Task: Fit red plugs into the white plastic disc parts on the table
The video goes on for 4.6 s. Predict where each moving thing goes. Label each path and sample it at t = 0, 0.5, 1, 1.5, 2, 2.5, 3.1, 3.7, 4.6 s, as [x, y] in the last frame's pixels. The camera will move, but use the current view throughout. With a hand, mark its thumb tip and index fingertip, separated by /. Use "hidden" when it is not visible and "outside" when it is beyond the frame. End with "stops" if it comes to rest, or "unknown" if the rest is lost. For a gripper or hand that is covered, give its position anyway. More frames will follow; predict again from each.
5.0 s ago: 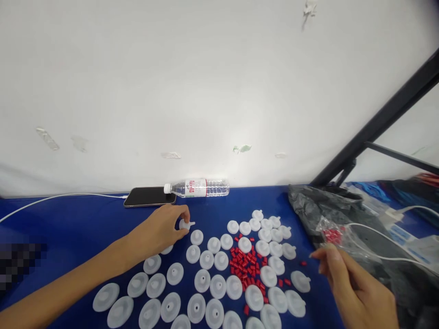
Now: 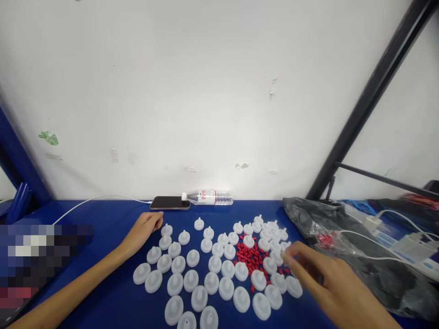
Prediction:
white plastic disc with spout: [167, 230] [167, 230] [167, 230] [167, 230] [166, 226] [154, 225] [144, 222] [156, 236] [150, 252]
small red plug: hidden hidden hidden hidden [246, 266] [202, 232] [177, 226] hidden hidden
left hand: [166, 208]/[156, 227] [163, 213]/[163, 225] [167, 216]/[169, 217] [171, 221]/[169, 230] [168, 218]/[166, 225] [160, 216]/[158, 222] [146, 222]/[149, 222] [160, 237]/[165, 230] [162, 260]/[158, 263]
right hand: [283, 261]/[287, 272] [259, 281]/[249, 291] [262, 279]/[253, 288] [263, 280]/[254, 286] [251, 265]/[249, 269] [203, 235]/[200, 230] [181, 230]/[174, 225] [169, 246]/[161, 244] [155, 267]/[139, 263]

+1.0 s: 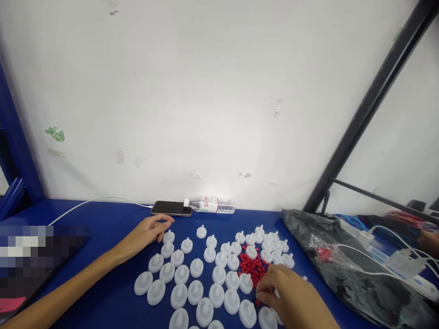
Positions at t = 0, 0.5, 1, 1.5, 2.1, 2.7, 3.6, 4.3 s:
white plastic disc with spout: [169, 238] [171, 236] [169, 232] [158, 230] [150, 227] [163, 242] [159, 258] hidden
small red plug: hidden hidden [254, 277] [215, 239] [188, 232] hidden hidden hidden
left hand: [173, 221]/[173, 223] [177, 227]/[173, 236] [174, 223]/[169, 231] [167, 221]/[163, 228] [155, 227]/[156, 227] [170, 242]/[174, 236] [175, 266]/[169, 270] [171, 263]/[162, 275]
right hand: [268, 291]/[259, 301] [268, 293]/[259, 299] [259, 275]/[256, 280] [216, 242]/[211, 236] [191, 236]/[184, 231] [182, 252]/[173, 250] [167, 274]/[152, 268] [168, 277]/[154, 268]

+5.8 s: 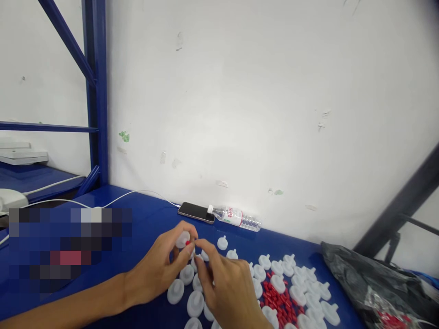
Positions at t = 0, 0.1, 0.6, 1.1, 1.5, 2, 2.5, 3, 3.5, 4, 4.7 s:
white plastic disc with spout: [182, 239] [180, 228] [175, 230] [178, 232] hidden hidden hidden hidden [177, 228] stops
white plastic disc with spout: [189, 251] [189, 251] [189, 251] [189, 251] [189, 251] [189, 251] [185, 228] [192, 251] [201, 247] [194, 233] [186, 229]
small red plug: [187, 243] [185, 228] [183, 227] [181, 226] stops
small red plug: hidden hidden hidden hidden hidden [262, 226] [224, 232] [203, 251] [204, 252] hidden hidden
left hand: [194, 244]/[194, 246] [190, 228]/[190, 232] [187, 224]/[189, 230] [187, 234]/[192, 232] [191, 246]/[193, 244] [190, 243]/[195, 246] [190, 224]/[191, 227] [201, 262]/[204, 242] [205, 253]/[209, 236] [199, 245]/[201, 228] [196, 235]/[191, 224]
right hand: [201, 258]/[194, 244] [210, 249]/[204, 241] [244, 236]/[239, 241] [281, 265]/[274, 263] [282, 272]/[272, 270] [266, 228]/[264, 231] [230, 234]/[227, 233] [208, 253]/[203, 252] [208, 253]/[201, 252] [204, 256]/[197, 245] [217, 243]/[212, 236]

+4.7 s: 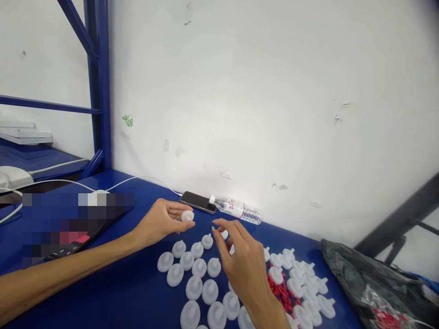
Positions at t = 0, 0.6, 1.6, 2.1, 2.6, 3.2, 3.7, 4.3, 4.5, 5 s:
white plastic disc with spout: [187, 217] [185, 222] [185, 226] hidden hidden hidden hidden hidden hidden hidden
white plastic disc with spout: [224, 234] [224, 234] [224, 234] [200, 239] [192, 217] [190, 224] [189, 227] [195, 229] [195, 231] [197, 234]
small red plug: hidden hidden hidden hidden hidden hidden [248, 248] [208, 231] [207, 233] hidden
left hand: [197, 223]/[193, 212] [194, 222]/[192, 222] [187, 219]/[191, 220] [198, 246]/[210, 227] [191, 222]/[201, 214] [192, 225]/[201, 219] [194, 232]/[204, 219] [194, 236]/[206, 224] [194, 238]/[206, 225] [197, 244]/[205, 226]
right hand: [219, 232]/[214, 225] [221, 232]/[213, 227] [232, 235]/[224, 233] [211, 236]/[207, 237] [272, 250]/[269, 253] [273, 273]/[272, 271] [253, 246]/[251, 250] [210, 230]/[207, 234] [208, 232]/[205, 233] [210, 230]/[205, 220]

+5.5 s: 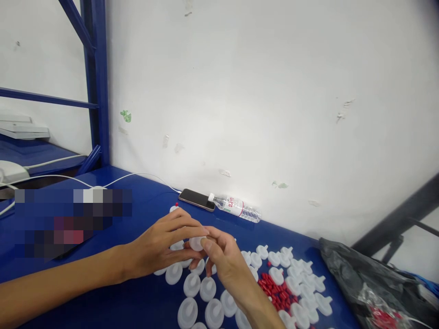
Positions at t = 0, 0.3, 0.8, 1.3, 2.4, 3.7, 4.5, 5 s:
white plastic disc with spout: [197, 242] [198, 244] [189, 224] [188, 231] hidden [191, 234] stops
white plastic disc with spout: [206, 239] [206, 239] [206, 239] [206, 239] [189, 224] [191, 219] [199, 227] [203, 243]
small red plug: hidden hidden [191, 217] [190, 227] hidden [193, 227] stops
small red plug: hidden hidden hidden hidden hidden hidden [229, 243] [217, 249]
left hand: [198, 250]/[208, 234] [197, 252]/[208, 234] [195, 226]/[192, 220] [191, 236]/[192, 229] [194, 227]/[200, 219] [195, 216]/[197, 222] [203, 236]/[206, 218] [206, 258]/[212, 235]
right hand: [200, 236]/[188, 232] [198, 237]/[187, 237] [225, 216]/[218, 216] [223, 228]/[213, 222] [233, 231]/[229, 231] [273, 279]/[266, 283] [233, 246]/[226, 248] [220, 252]/[210, 254]

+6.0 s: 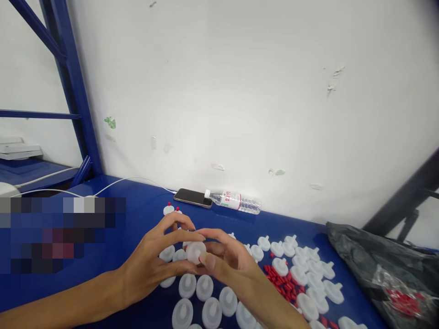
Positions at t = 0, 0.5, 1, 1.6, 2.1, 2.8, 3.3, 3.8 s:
white plastic disc with spout: [196, 252] [223, 236] [230, 234] [202, 254] [171, 222] hidden hidden hidden
left hand: [195, 265]/[203, 243] [181, 233]/[194, 224] [179, 228]/[193, 226] [186, 263]/[202, 258] [176, 218]/[173, 222] [185, 225]/[187, 226] [190, 237]/[191, 235] [190, 238]/[190, 240]
right hand: [202, 258]/[196, 236] [224, 223]/[213, 225] [231, 220]/[221, 222] [191, 273]/[197, 250] [249, 211]/[243, 218] [274, 254]/[272, 258] [273, 259]/[270, 264] [259, 228]/[260, 234]

